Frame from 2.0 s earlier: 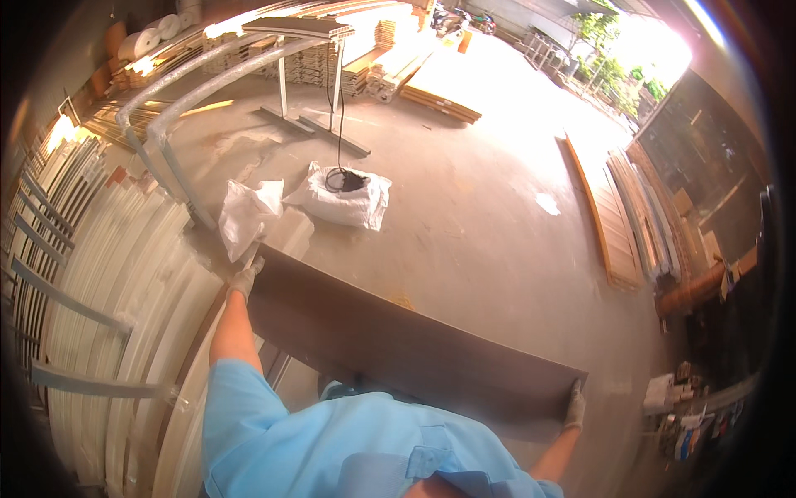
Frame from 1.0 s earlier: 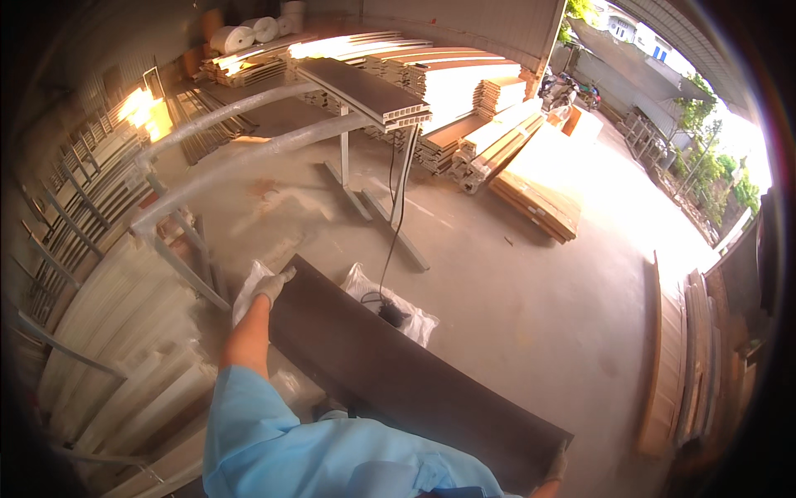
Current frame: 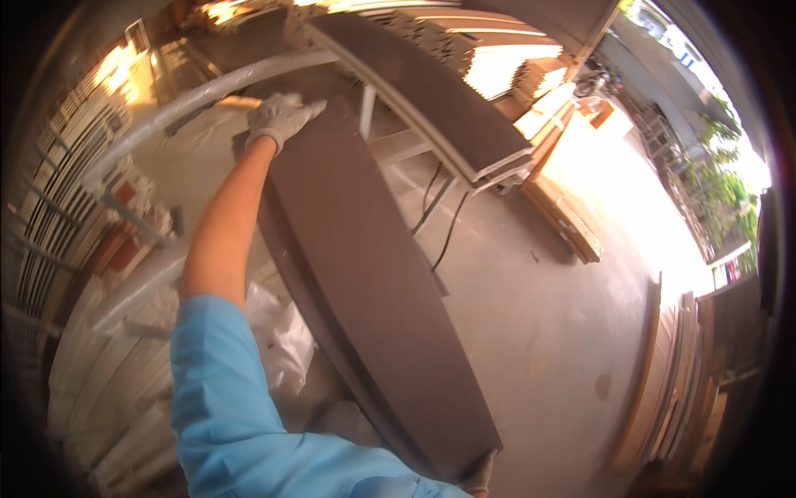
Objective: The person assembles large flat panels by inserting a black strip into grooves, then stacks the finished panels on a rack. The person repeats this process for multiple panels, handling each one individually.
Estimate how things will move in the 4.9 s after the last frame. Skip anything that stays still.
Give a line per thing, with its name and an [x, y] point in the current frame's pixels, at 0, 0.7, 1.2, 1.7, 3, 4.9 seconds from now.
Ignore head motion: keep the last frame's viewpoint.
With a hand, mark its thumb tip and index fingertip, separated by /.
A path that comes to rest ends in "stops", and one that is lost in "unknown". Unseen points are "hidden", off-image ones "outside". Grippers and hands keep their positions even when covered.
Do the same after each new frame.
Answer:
pair of dark brown panels: [367, 286] [361, 218] [347, 147] [337, 130] [339, 53] [339, 53]
left hand: [316, 108]/[285, 96] [325, 262]/[317, 252] [329, 242]/[323, 228] [326, 237]/[321, 229] outside unknown
right hand: [495, 447]/[479, 437] [487, 389]/[465, 372] [421, 269]/[401, 266] [400, 237]/[393, 225] [418, 427]/[423, 428] outside

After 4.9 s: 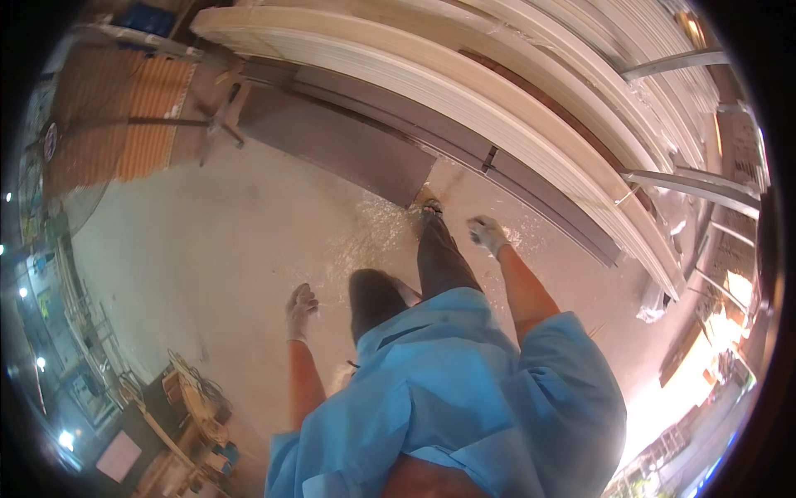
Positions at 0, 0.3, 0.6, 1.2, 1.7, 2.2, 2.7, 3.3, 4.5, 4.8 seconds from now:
pair of dark brown panels: [336, 143] [336, 143] [336, 143] [312, 139] [330, 142] [327, 188] [391, 253] [497, 314] [632, 366] [661, 347]
left hand: [309, 288]/[309, 284] [253, 220]/[254, 226] [236, 156]/[233, 160] [248, 100]/[238, 104] [247, 92]/[239, 96] [232, 105]/[231, 111] [354, 59]/[341, 61] [601, 160]/[579, 139] [690, 270]/[682, 248] [710, 253]/[700, 237]
right hand: [467, 222]/[467, 225] [430, 193]/[431, 198] [430, 207]/[433, 213] [454, 193]/[459, 212] [449, 190]/[447, 200] [459, 278]/[461, 262] [470, 377]/[449, 379] unknown

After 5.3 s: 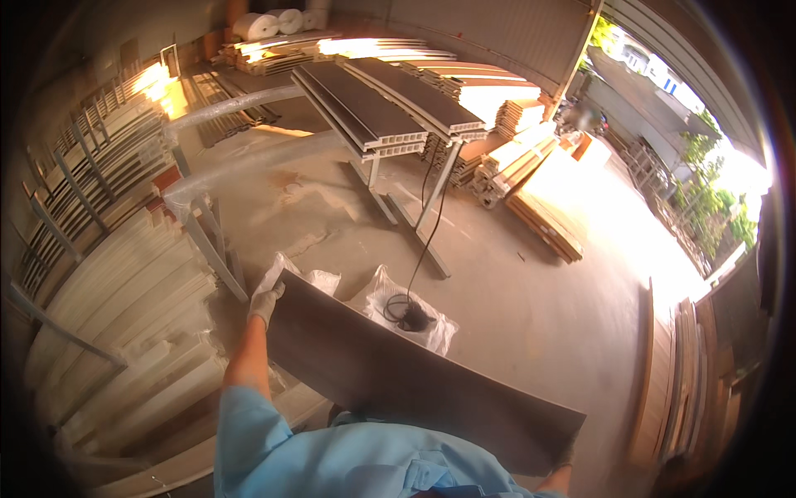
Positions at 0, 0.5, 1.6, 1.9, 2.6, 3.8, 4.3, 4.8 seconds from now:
pair of dark brown panels: [404, 377] [359, 247] [320, 194] [324, 194] [305, 134] [291, 124] [295, 127] [298, 130]
left hand: [284, 284]/[275, 287] [290, 124]/[278, 121] [337, 268]/[304, 250] [332, 251]/[298, 243] [285, 155]/[269, 159] [303, 195]/[276, 185] [302, 198]/[281, 180] [293, 263]/[280, 254]
right hand: [576, 427]/[563, 428] [513, 383]/[491, 376] [434, 338]/[414, 338] [413, 336]/[396, 330] [330, 180]/[320, 183] [344, 155]/[354, 145] [348, 162]/[352, 152] [411, 229]/[413, 227]

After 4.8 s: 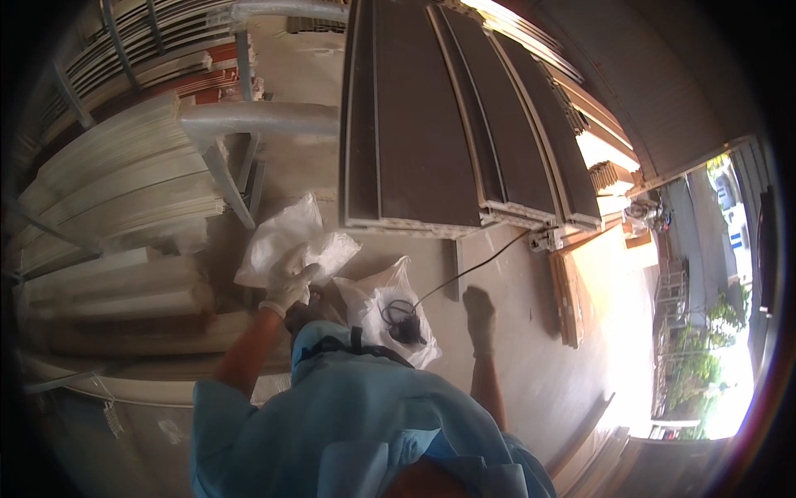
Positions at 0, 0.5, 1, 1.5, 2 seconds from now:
left hand: [319, 269]/[308, 245] [323, 389]/[317, 381] [294, 457]/[287, 448] outside outside
right hand: [466, 297]/[469, 292] [436, 402]/[438, 402] [414, 408]/[417, 411] [278, 460]/[284, 457] [225, 453]/[231, 455]

